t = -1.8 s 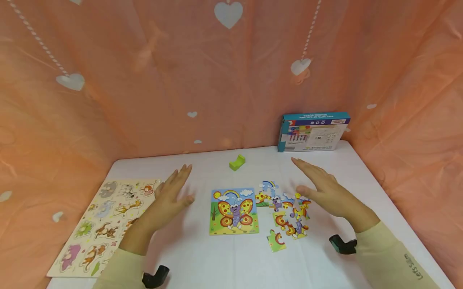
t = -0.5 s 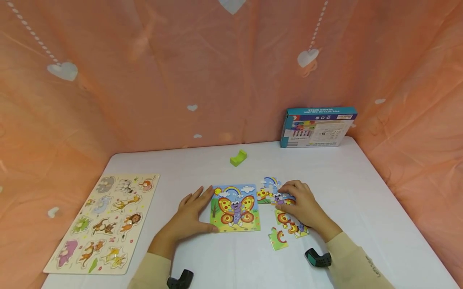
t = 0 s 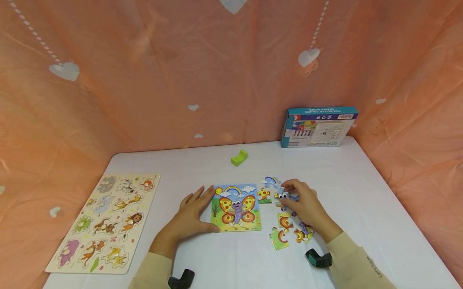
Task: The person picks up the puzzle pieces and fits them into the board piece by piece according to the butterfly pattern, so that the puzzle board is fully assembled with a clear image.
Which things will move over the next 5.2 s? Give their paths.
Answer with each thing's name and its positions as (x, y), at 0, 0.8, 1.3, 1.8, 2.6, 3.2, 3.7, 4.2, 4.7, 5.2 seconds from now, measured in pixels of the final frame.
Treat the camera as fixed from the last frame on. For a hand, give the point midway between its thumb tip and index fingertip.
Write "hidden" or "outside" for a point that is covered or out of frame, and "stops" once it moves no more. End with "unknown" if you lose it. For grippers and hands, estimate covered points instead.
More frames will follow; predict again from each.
butterfly face puzzle piece: (285, 196) (279, 195) (251, 201) (238, 203) stops
right hand: (278, 193) (276, 190) (246, 198) (233, 198) (230, 218) (229, 218) (242, 191) (276, 163) (271, 176) (273, 182)

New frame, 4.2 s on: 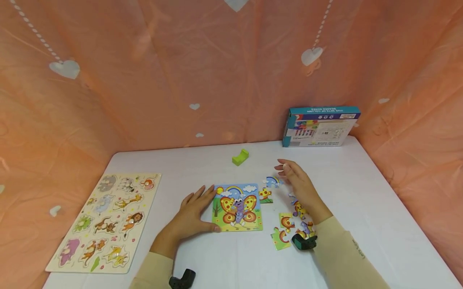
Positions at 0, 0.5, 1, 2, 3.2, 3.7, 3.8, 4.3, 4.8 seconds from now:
rainbow puzzle piece: (272, 181) (272, 181) (273, 182) (253, 187) (236, 191) (234, 192) stops
right hand: (278, 163) (272, 176) (274, 182) (255, 184) (237, 191) (235, 204) (235, 205) (233, 208) (232, 207)

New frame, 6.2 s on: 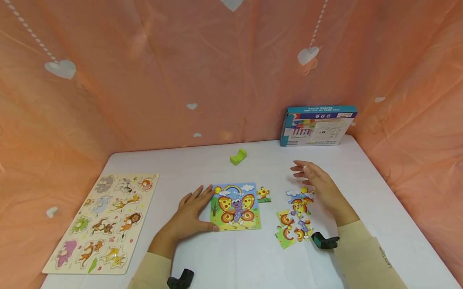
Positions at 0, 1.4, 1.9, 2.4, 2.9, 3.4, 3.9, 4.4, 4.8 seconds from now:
sun puzzle piece: (307, 191) (308, 191) (291, 184) (253, 199) (225, 197) (220, 191) stops
right hand: (295, 165) (303, 190) (288, 182) (253, 197) (225, 194) (219, 187) (216, 207) stops

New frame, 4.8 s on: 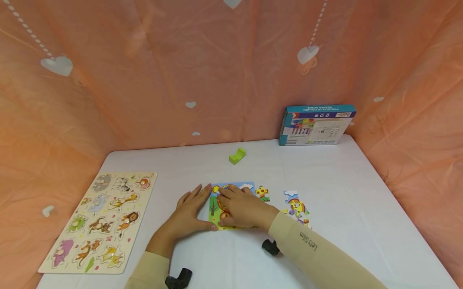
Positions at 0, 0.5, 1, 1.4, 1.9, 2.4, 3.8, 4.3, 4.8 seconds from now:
right hand: (215, 209) (227, 207) (228, 209) (228, 204) (230, 201) (226, 200) (221, 208) (220, 207) (224, 197)

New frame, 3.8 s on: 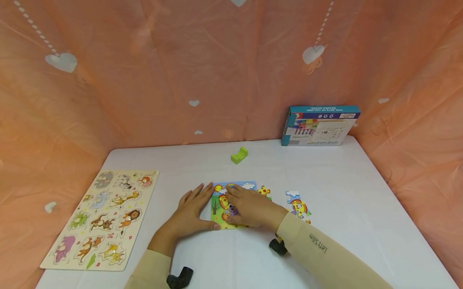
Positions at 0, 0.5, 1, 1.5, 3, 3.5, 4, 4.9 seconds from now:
right hand: (223, 207) (222, 206) (226, 197) (232, 210) (230, 211) (228, 208) (257, 178) (288, 193)

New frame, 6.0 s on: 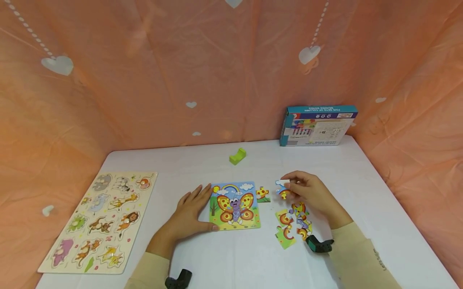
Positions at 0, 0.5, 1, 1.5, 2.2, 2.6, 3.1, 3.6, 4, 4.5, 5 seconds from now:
cloud puzzle piece: (284, 188) (263, 189) (248, 190) stops
right hand: (281, 183) (263, 185) (247, 187) (244, 189) (242, 193) (274, 174) (282, 178) (295, 189) (300, 204) (301, 207) (299, 198)

